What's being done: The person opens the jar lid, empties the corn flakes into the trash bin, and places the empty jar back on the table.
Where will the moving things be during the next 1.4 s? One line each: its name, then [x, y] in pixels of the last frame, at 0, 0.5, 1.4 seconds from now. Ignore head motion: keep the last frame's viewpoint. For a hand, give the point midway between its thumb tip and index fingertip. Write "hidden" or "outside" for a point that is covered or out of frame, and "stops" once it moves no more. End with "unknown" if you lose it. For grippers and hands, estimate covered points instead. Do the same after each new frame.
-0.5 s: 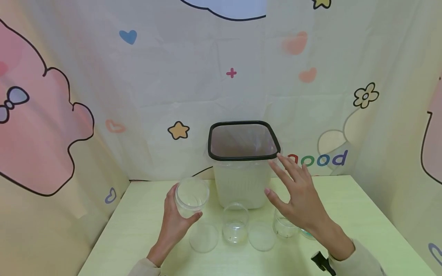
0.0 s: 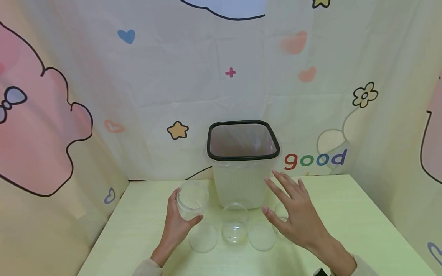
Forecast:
right hand: [263, 191] [261, 205] [263, 210]

